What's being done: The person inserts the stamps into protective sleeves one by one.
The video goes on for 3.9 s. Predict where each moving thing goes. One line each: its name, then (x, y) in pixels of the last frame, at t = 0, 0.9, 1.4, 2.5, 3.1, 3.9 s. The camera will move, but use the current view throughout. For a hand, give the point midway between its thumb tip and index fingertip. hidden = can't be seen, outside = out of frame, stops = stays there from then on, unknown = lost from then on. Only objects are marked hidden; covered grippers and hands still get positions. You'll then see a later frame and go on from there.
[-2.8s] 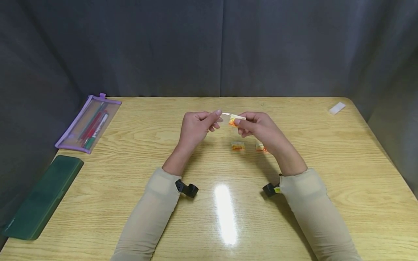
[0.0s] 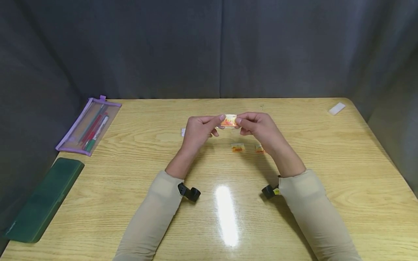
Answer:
yellow and orange stamp: (229, 120) (230, 122) (230, 123) (230, 123) (227, 123) (216, 125)
clear plastic stamp sleeve: (228, 121) (228, 123) (228, 124) (230, 124) (227, 124) (216, 125)
left hand: (225, 118) (227, 121) (227, 121) (226, 123) (219, 122) (208, 126)
right hand: (235, 122) (234, 123) (233, 122) (235, 122) (235, 122) (223, 124)

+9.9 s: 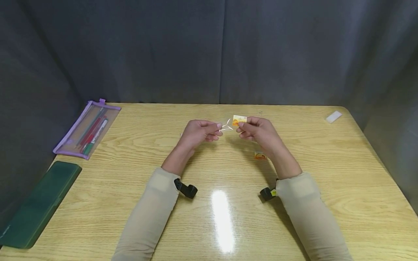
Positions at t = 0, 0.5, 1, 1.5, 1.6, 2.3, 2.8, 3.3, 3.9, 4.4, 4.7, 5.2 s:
yellow and orange stamp: (240, 120) (237, 123) (236, 127) (238, 127) (239, 127) (237, 129) stops
right hand: (239, 127) (237, 129) (236, 133) (239, 132) (239, 132) (238, 134) stops

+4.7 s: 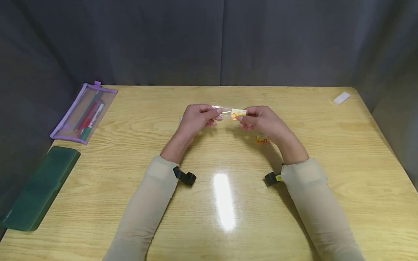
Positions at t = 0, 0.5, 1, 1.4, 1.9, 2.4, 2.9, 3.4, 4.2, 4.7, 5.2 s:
yellow and orange stamp: (238, 115) (237, 116) (235, 113) (231, 114) (230, 113) (229, 114) (228, 115) (228, 115) (228, 115) (229, 111) (232, 111)
clear plastic stamp sleeve: (222, 112) (224, 115) (226, 113) (228, 114) (228, 113) (227, 115) (227, 115) (227, 115) (227, 115) (229, 113) (231, 112)
right hand: (239, 121) (238, 122) (240, 113) (238, 113) (237, 112) (235, 114) (235, 115) (235, 116) (233, 118) (239, 112) (237, 113)

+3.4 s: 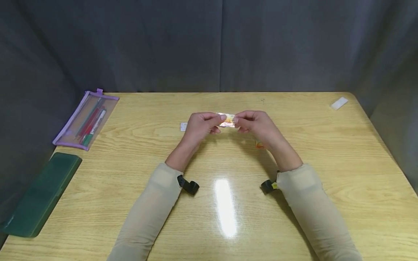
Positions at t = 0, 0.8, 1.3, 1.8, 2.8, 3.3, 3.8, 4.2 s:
right hand: (234, 121) (232, 123) (237, 117) (236, 117) (239, 117) (237, 120) (242, 115) unknown

